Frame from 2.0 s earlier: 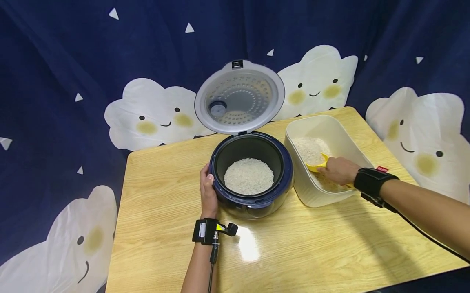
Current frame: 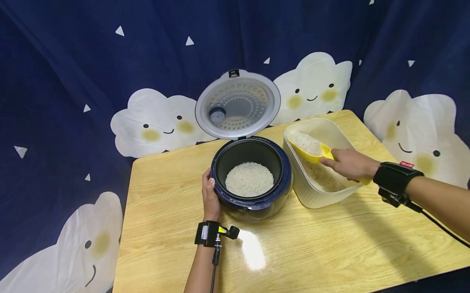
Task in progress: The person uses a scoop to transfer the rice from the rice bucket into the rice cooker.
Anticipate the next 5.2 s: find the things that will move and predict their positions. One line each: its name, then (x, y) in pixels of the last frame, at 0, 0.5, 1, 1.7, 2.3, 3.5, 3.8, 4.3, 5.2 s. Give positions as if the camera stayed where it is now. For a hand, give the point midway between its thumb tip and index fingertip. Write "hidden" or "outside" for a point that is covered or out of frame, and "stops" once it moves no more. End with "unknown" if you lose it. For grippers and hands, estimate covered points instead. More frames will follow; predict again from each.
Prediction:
yellow plastic rice scoop: (316, 151) (320, 149) (326, 147) (332, 151) (335, 151) (283, 160) (273, 161) (265, 165) (265, 161)
right hand: (328, 164) (333, 164) (340, 163) (347, 169) (347, 168) (307, 178) (297, 177) (291, 178) (292, 172)

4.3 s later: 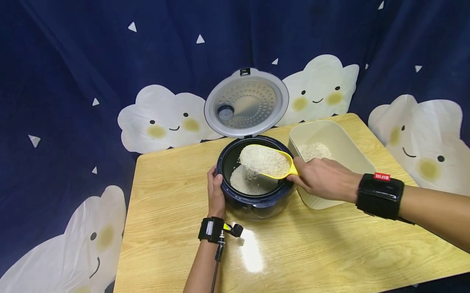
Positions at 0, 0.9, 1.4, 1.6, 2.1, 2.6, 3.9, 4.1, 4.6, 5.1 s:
yellow plastic rice scoop: (272, 164) (271, 160) (272, 159) (271, 158) (273, 156) (275, 153) (279, 145) (279, 144) (279, 142) (278, 140)
right hand: (298, 177) (298, 172) (298, 167) (298, 166) (300, 163) (302, 159) (309, 148) (311, 146) (313, 144) (311, 141)

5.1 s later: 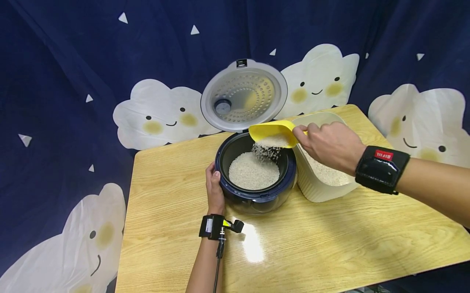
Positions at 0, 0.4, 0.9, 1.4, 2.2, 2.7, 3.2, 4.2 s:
yellow plastic rice scoop: (277, 134) (273, 135) (269, 140) (267, 136) (269, 138) (281, 134) (298, 132) (333, 145)
right hand: (311, 135) (306, 136) (300, 139) (299, 137) (301, 138) (317, 136) (330, 142) (356, 158)

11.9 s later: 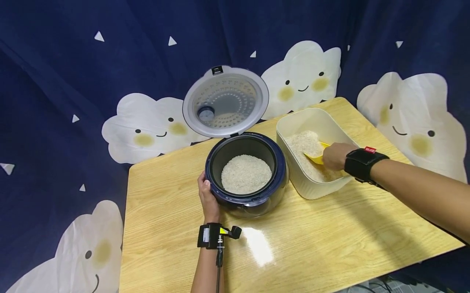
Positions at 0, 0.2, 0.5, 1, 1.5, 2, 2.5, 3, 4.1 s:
yellow plastic rice scoop: hidden (313, 152) (313, 152) (314, 152) (312, 150) (311, 151) (309, 149) (310, 148) (313, 142)

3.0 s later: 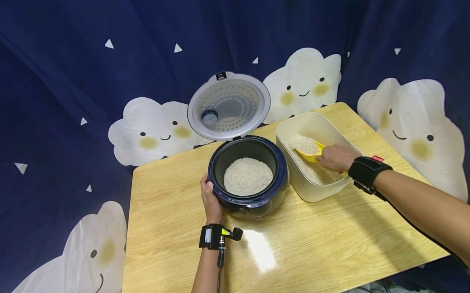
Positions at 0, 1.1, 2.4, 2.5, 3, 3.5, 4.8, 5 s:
yellow plastic rice scoop: (311, 151) (314, 145) (313, 145) (310, 146) (295, 148) (275, 155) (255, 166) (255, 167)
right hand: (324, 163) (328, 161) (333, 162) (332, 162) (320, 166) (301, 172) (282, 173) (282, 171)

